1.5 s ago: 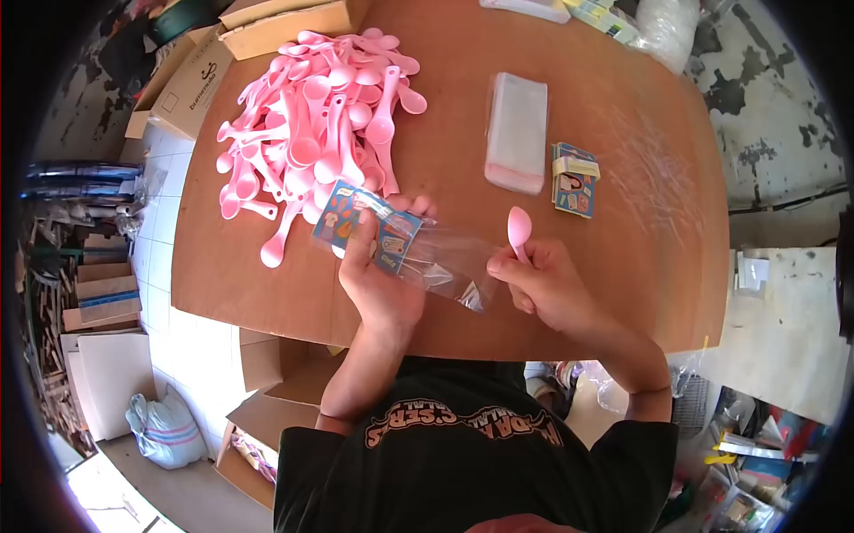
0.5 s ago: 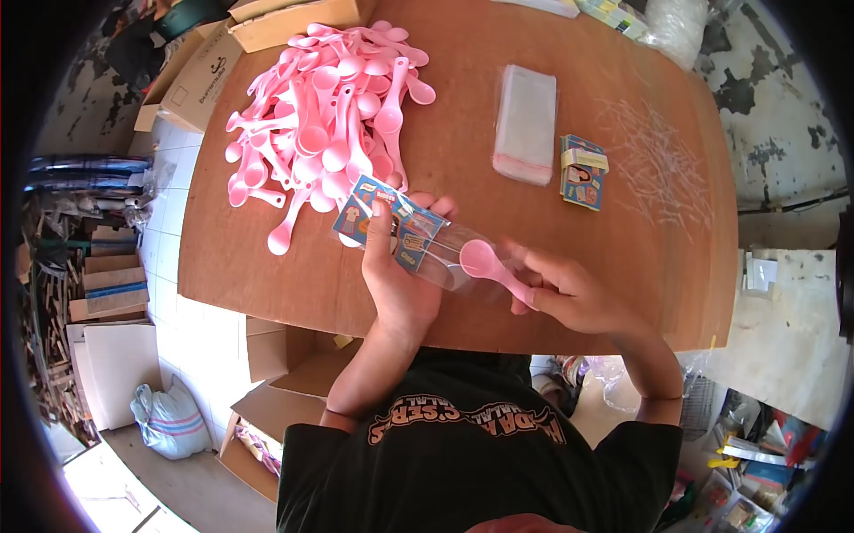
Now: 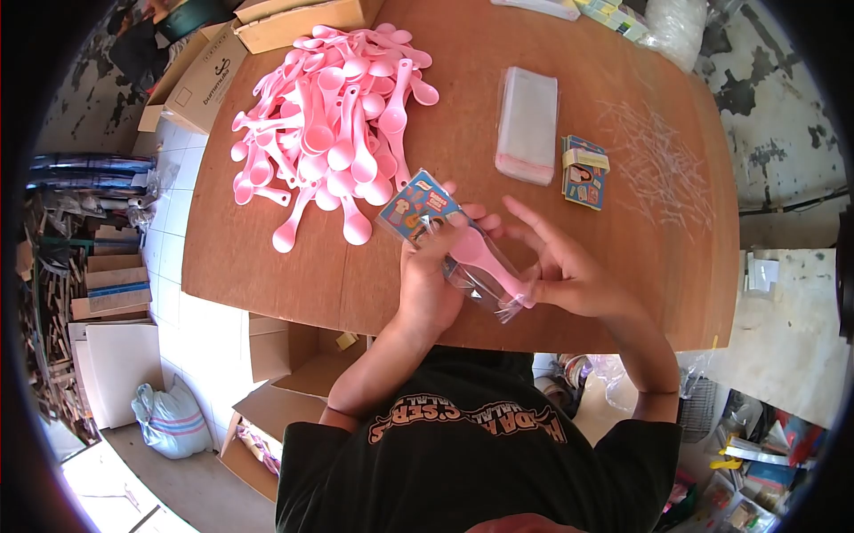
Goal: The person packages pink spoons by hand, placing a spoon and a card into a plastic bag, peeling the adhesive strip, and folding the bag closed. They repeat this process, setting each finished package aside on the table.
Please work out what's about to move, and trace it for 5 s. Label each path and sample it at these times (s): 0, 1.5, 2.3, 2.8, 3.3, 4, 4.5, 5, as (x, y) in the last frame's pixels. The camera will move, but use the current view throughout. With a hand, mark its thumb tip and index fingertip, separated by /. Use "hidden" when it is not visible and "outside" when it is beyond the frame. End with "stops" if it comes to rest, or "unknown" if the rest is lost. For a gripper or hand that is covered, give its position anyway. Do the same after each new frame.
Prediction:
pink plastic spoon: (488, 263) (508, 277) (529, 281) (505, 270) (497, 252) (500, 219) (487, 220) (475, 222)
clear plastic bag: (460, 249) (522, 269) (546, 284) (523, 246) (510, 241) (497, 227) (483, 238) (474, 238)
blue printed card with yellow back: (424, 219) (508, 308) (516, 316) (509, 292) (502, 273) (491, 263) (484, 256) (473, 256)
left hand: (449, 217)/(446, 187) (506, 238)/(515, 214) (523, 281)/(544, 244) (488, 235)/(502, 204) (472, 227)/(487, 215) (512, 251)/(478, 183) (495, 241)/(483, 198) (455, 204)/(468, 195)
right hand: (523, 291)/(510, 204) (548, 235)/(554, 227) (569, 239)/(571, 236) (682, 96)/(682, 92) (682, 98)/(678, 77) (521, 210)/(520, 200) (503, 212)/(496, 202) (505, 205)/(497, 201)

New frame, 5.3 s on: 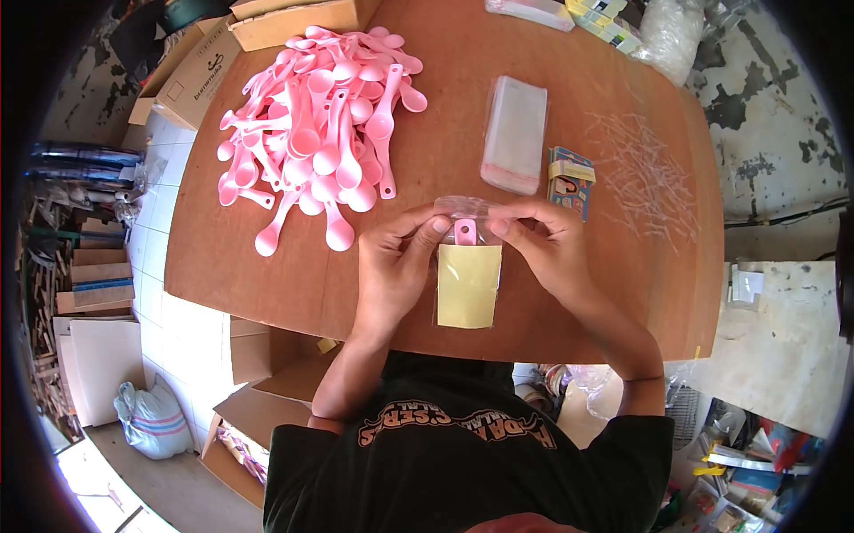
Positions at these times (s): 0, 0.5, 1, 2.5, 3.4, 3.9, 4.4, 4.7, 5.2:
pink plastic spoon: (466, 235) (477, 245) (460, 257) hidden hidden hidden hidden hidden hidden
clear plastic bag: (467, 266) (478, 286) (460, 293) hidden hidden hidden hidden hidden hidden
blue printed card with yellow back: (467, 285) (476, 301) (459, 312) hidden hidden hidden hidden hidden hidden
clear plastic bag: hidden hidden hidden (516, 134) (515, 135) (490, 201) (455, 226) (429, 220) (418, 218)
blue printed card with yellow back: hidden hidden hidden hidden hidden hidden (571, 185) (568, 187) (547, 253)
left hand: (441, 220)/(450, 210) (433, 238)/(454, 231) (442, 287)/(430, 247) (307, 370)/(346, 378) (494, 261)/(507, 273) (478, 228)/(492, 214) (463, 239)/(471, 213) (455, 237)/(455, 205) (448, 229)/(441, 199)
right hand: (500, 222)/(490, 213) (518, 243)/(504, 241) (493, 286)/(495, 251) (525, 162)/(531, 165) (522, 158)/(523, 156) (536, 203)/(531, 196) (583, 218)/(586, 191) (578, 221)/(580, 210) (596, 266)/(582, 259)

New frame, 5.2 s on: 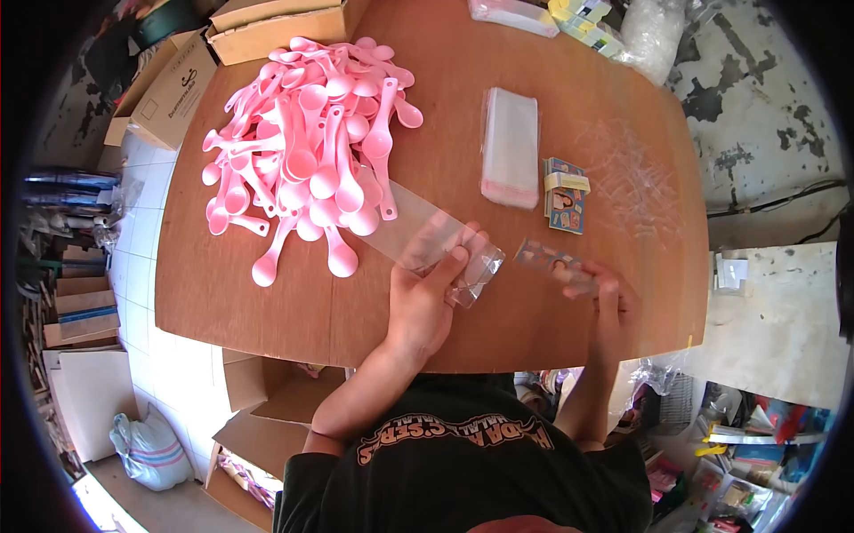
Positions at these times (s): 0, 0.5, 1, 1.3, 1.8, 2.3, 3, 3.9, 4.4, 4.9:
clear plastic bag: (427, 240) (423, 228) (440, 236) (446, 236) (466, 236) (481, 261) (503, 264) (497, 299) (444, 300) (376, 308)
blue printed card with yellow back: (555, 266) (522, 270) (500, 280) (505, 285) (508, 271) (493, 271) (500, 253) (487, 290) (426, 273) (341, 286)
left hand: (461, 251)/(447, 219) (471, 243)/(455, 207) (494, 254)/(475, 215) (478, 244)/(448, 205) (509, 258)/(491, 218) (474, 235)/(470, 205) (529, 288)/(535, 268) (507, 281)/(509, 248) (420, 252)/(448, 247) (329, 265)/(355, 250)
right hand: (602, 276)/(587, 269) (546, 303)/(553, 289) (524, 313)/(528, 298) (529, 312)/(532, 301) (532, 303)/(535, 289) (527, 309)/(540, 267) (521, 296)/(547, 262) (520, 311)/(517, 317) (507, 350)/(517, 349) (416, 127)/(417, 116)

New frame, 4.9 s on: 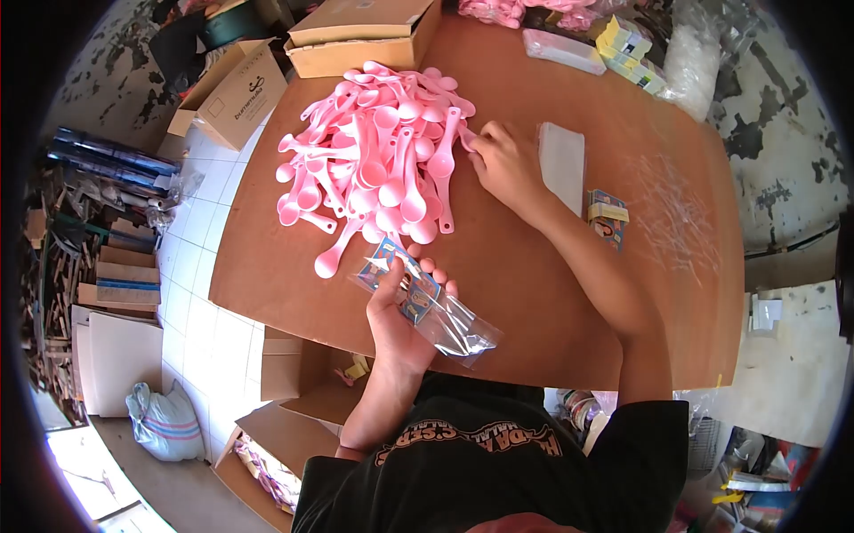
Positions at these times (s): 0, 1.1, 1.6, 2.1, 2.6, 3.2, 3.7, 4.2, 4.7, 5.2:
clear plastic bag: (427, 302) (472, 285) (444, 286) (459, 290) (567, 272) (578, 288) (562, 329) (576, 325) (572, 298) (568, 286)
blue printed card with yellow back: (399, 280) (441, 267) (408, 271) (421, 276) (537, 258) (586, 317) (553, 361) (559, 349) (565, 338) (560, 318)
pink plastic spoon: (468, 137) (548, 183) (543, 217) (531, 315) (562, 263) (563, 290) (565, 321) (563, 310) (561, 300) (554, 289)
left hand: (391, 259)/(415, 250) (439, 248)/(458, 232) (399, 252)/(418, 228) (418, 259)/(432, 233) (490, 243)/(520, 228) (582, 299)/(559, 228) (562, 291)/(569, 276) (570, 322)/(583, 294) (558, 289)/(571, 256) (552, 275)/(553, 261)
right hand: (475, 153)/(476, 143) (569, 191)/(571, 179) (563, 230)/(564, 223) (569, 336)/(555, 301) (625, 274)/(609, 265) (604, 253)/(603, 260) (592, 294)/(599, 290) (605, 300)/(613, 293) (666, 186)/(658, 191) (672, 162)/(667, 151)

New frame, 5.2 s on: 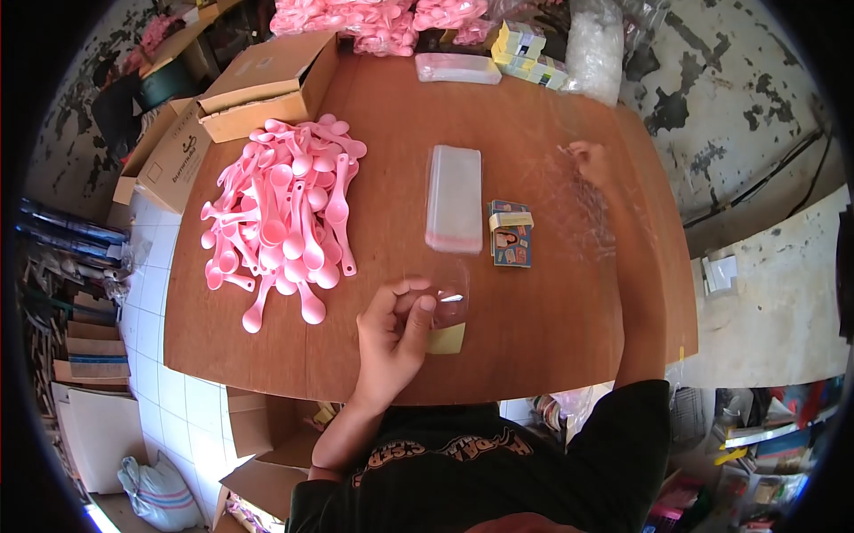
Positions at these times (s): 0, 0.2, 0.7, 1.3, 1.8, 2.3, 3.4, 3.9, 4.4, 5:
clear plastic bag: (447, 306) (444, 306) (426, 329) (425, 324) (429, 348) (424, 352) hidden hidden hidden hidden
blue printed card with yellow back: (446, 338) (441, 334) (437, 344) (428, 350) (431, 358) (426, 364) hidden hidden hidden hidden
pink plastic spoon: (438, 312) (429, 306) (409, 324) (403, 308) (404, 320) (396, 322) hidden hidden hidden hidden
clear plastic bag: hidden hidden hidden hidden hidden hidden (448, 202) (451, 202) (435, 239) (429, 227)
left hand: (427, 300)/(428, 285) (425, 301)/(426, 290) (419, 331)/(415, 294) (402, 312)/(403, 291) (386, 317)/(397, 309) (404, 332)/(397, 315) (339, 403)/(336, 403) (212, 413)/(200, 425) (416, 247)/(431, 255) (441, 239)/(447, 222)
right hand: (579, 153)/(572, 143) (585, 153)/(579, 138) (439, 324)/(434, 312) (454, 301)/(443, 285) (456, 304)/(440, 310) (446, 332)/(439, 320) (467, 238)/(465, 234) (458, 228)/(460, 225) (454, 275)/(457, 269) (518, 270)/(513, 251)

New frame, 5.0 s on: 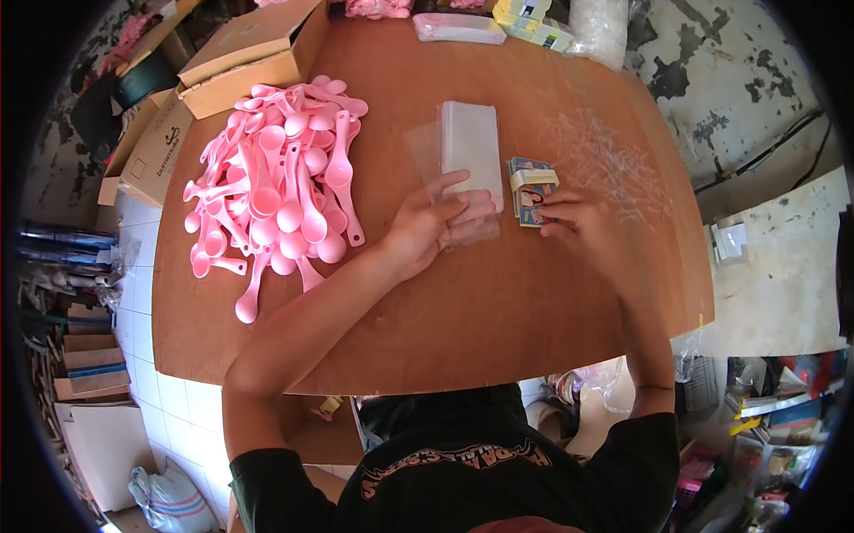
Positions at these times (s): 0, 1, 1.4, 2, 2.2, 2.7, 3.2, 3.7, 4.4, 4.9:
clear plastic bag: (451, 184) (431, 192) (433, 193) (463, 207) (463, 200) (481, 227) (496, 245) (488, 258) (493, 267) (456, 279)
blue printed card with yellow back: (535, 195) (513, 236) (505, 235) (491, 246) (500, 243) (492, 240) (494, 237) (484, 241) (484, 257) (449, 272)
left hand: (467, 197)/(469, 179) (458, 192)/(449, 163) (459, 190)/(453, 162) (476, 205)/(465, 164) (478, 205)/(463, 165) (500, 233)/(507, 215) (517, 269)/(528, 253) (496, 233)/(511, 219) (501, 250)/(510, 222) (462, 273)/(479, 248)
right hand: (552, 231)/(545, 210) (527, 271)/(530, 261) (516, 274)/(520, 264) (501, 284)/(503, 274) (511, 282)/(513, 272) (514, 283)/(524, 267) (518, 282)/(539, 264) (507, 292)/(519, 269) (510, 295)/(504, 276) (502, 308)/(503, 292)

